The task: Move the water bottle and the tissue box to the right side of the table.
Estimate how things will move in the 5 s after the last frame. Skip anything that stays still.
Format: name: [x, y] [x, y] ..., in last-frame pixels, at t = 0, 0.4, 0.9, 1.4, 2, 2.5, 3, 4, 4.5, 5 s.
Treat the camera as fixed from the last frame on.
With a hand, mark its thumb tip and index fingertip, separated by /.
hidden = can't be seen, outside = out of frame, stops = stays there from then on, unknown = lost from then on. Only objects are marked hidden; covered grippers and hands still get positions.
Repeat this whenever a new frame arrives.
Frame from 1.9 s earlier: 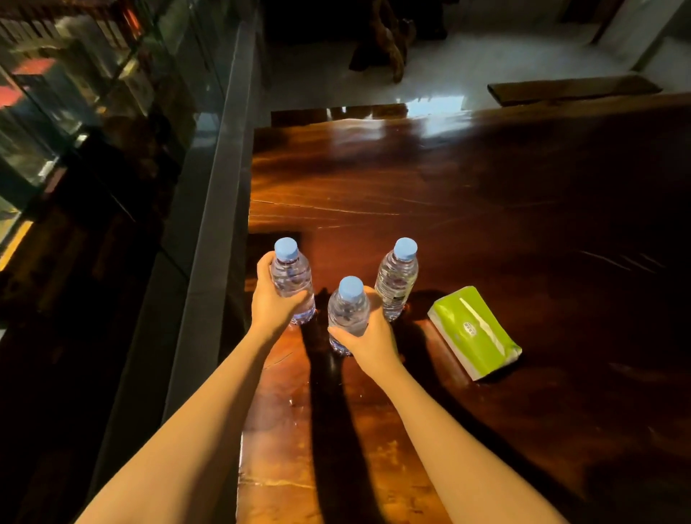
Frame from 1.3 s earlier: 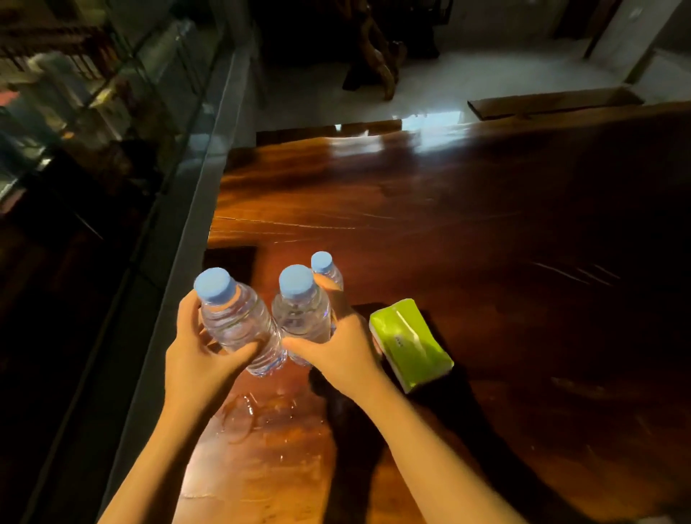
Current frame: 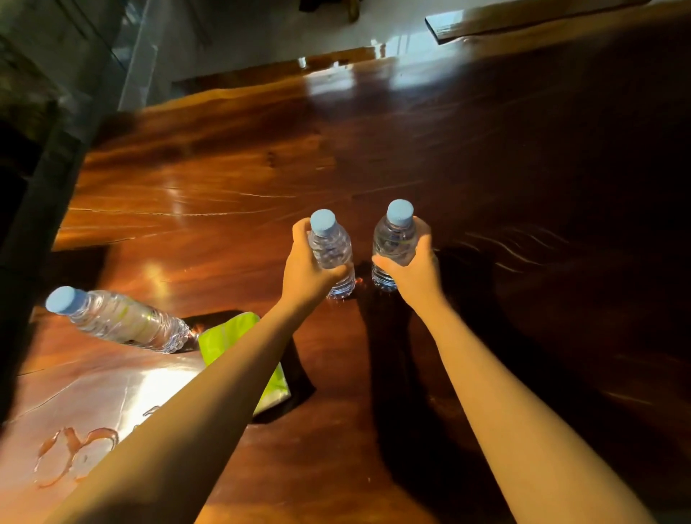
clear water bottle with blue cap: [124, 320] [124, 320] [124, 320] [124, 320] [138, 311] [154, 311] [279, 312] [356, 305] [356, 295] [372, 294]
green tissue pack: [246, 362] [246, 362] [246, 362] [246, 362] [240, 367] [253, 359] [369, 351] [441, 345] [440, 346] [438, 361]
left hand: [351, 266]/[321, 223] [352, 271]/[318, 224] [293, 320]/[286, 296] [158, 394]/[142, 350] [141, 327]/[104, 279] [149, 326]/[115, 286] [280, 338]/[253, 290] [376, 334]/[362, 285] [378, 334]/[355, 283] [337, 339]/[311, 289]
right hand: [373, 259]/[406, 226] [372, 261]/[410, 222] [316, 341]/[351, 318] [189, 383]/[265, 325] [215, 374]/[248, 312] [231, 361]/[265, 302] [344, 347]/[384, 291] [405, 340]/[452, 290] [403, 334]/[452, 290] [395, 349]/[422, 308]

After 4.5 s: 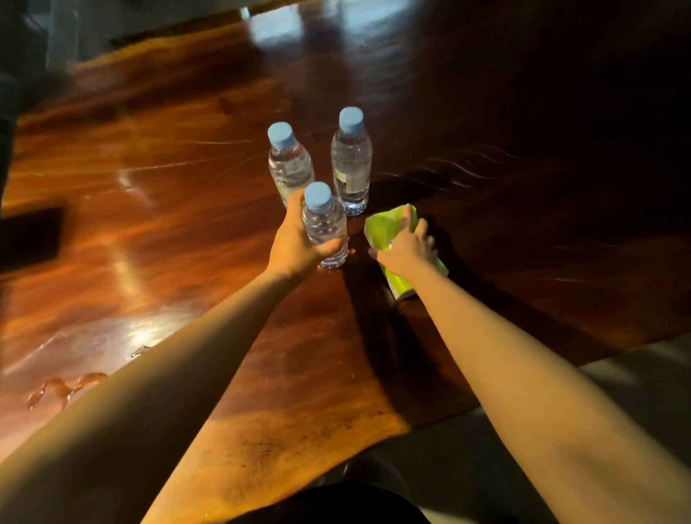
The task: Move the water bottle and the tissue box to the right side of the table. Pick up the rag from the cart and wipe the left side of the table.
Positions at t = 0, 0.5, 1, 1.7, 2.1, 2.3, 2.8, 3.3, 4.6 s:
green tissue pack: [404, 251] [404, 251] [392, 258] stops
left hand: [345, 240]/[318, 193] [308, 250]/[278, 211] [147, 326]/[139, 319] outside outside unknown
right hand: [371, 250]/[412, 204] [363, 259]/[385, 220] [276, 325]/[306, 317] outside outside outside unknown

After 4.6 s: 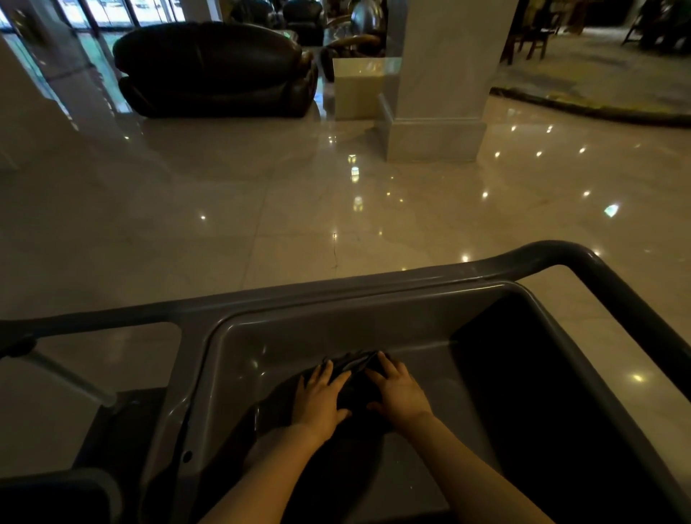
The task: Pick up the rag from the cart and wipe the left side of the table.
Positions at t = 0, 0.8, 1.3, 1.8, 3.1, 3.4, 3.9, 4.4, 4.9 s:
gray-blue rag: [354, 384] [378, 381] [481, 384] outside hidden hidden hidden hidden hidden
left hand: [347, 407]/[347, 365] [368, 381]/[368, 366] [472, 387]/[473, 364] outside unknown
right hand: [370, 403]/[365, 363] [393, 379]/[394, 362] [508, 389]/[504, 372] outside unknown

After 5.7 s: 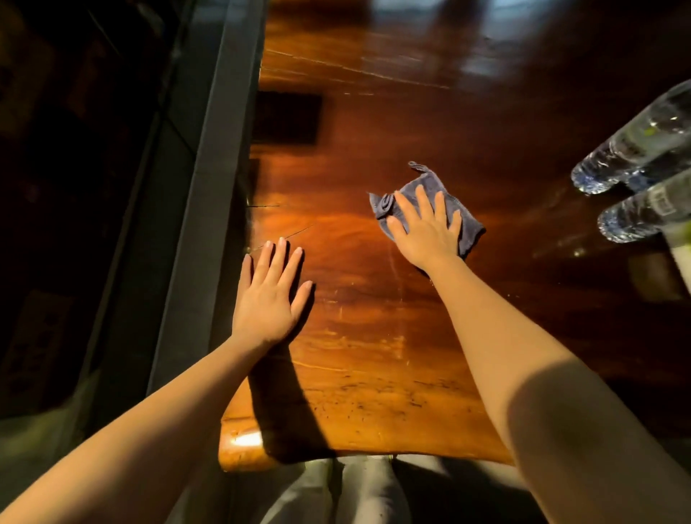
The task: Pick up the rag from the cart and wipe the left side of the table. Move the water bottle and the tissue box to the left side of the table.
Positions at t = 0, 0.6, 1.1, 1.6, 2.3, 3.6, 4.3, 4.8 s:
gray-blue rag: [428, 214] [421, 262] [329, 251] [334, 304] [435, 359] [302, 296] [336, 378] [324, 385]
left hand: [308, 279]/[296, 247] [310, 279]/[297, 246] [302, 328]/[276, 289] [301, 371]/[279, 329] [300, 371]/[279, 331] [279, 374]/[259, 334] [279, 384]/[267, 340] [295, 405]/[290, 330]
right hand: [391, 217]/[399, 194] [381, 258]/[401, 230] [285, 263]/[293, 230] [292, 333]/[291, 293] [388, 371]/[406, 329] [264, 311]/[269, 277] [284, 392]/[298, 350] [322, 398]/[365, 340]

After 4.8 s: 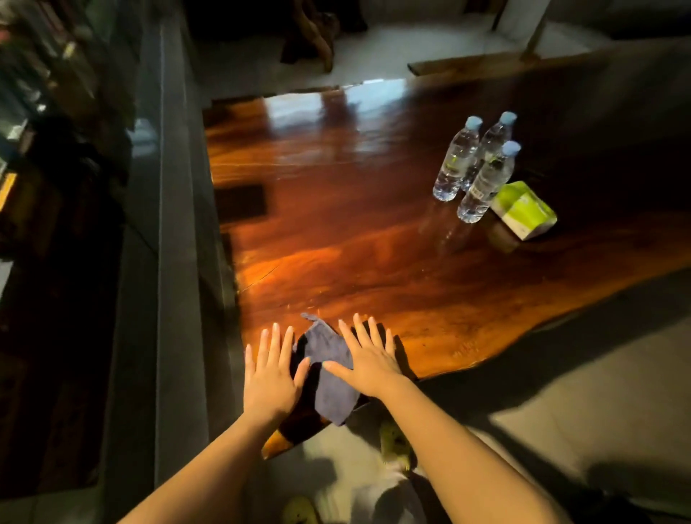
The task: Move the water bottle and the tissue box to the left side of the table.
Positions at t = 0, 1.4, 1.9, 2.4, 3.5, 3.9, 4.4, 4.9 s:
clear water bottle with blue cap: [457, 160] [459, 159] [421, 171] [304, 201] [238, 236] [238, 242] stops
clear water bottle with blue cap: [487, 184] [480, 186] [456, 186] [351, 207] [290, 229] [285, 237] stops
left hand: [308, 359]/[288, 327] [479, 161]/[458, 135] [438, 171]/[420, 145] [322, 200]/[296, 172] [258, 243]/[207, 222] [323, 263]/[312, 246] [425, 213]/[407, 202] [503, 174]/[485, 147]
right hand: [324, 362]/[341, 319] [470, 188]/[492, 176] [443, 189]/[463, 172] [337, 211]/[352, 197] [278, 245]/[295, 232] [336, 259]/[352, 239] [437, 219]/[449, 211] [501, 201]/[513, 180]

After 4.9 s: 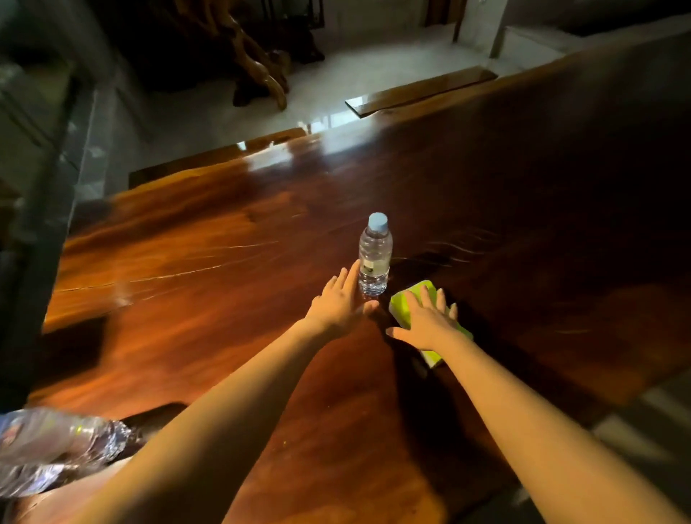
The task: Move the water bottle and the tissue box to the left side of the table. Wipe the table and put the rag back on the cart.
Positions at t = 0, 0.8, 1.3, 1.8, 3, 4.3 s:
clear water bottle with blue cap: [375, 256] [377, 255] [351, 276] [245, 335] [144, 399] [140, 398]
green tissue pack: [428, 321] [427, 323] [417, 320] [315, 348] [245, 375] [242, 382]
left hand: [377, 302]/[356, 259] [395, 254]/[371, 225] [368, 278]/[344, 245] [256, 338]/[224, 304] [152, 407]/[110, 371] outside
right hand: [387, 328]/[409, 288] [420, 329]/[427, 289] [401, 326]/[413, 283] [302, 362]/[304, 310] [252, 399]/[214, 351] outside/[136, 521]

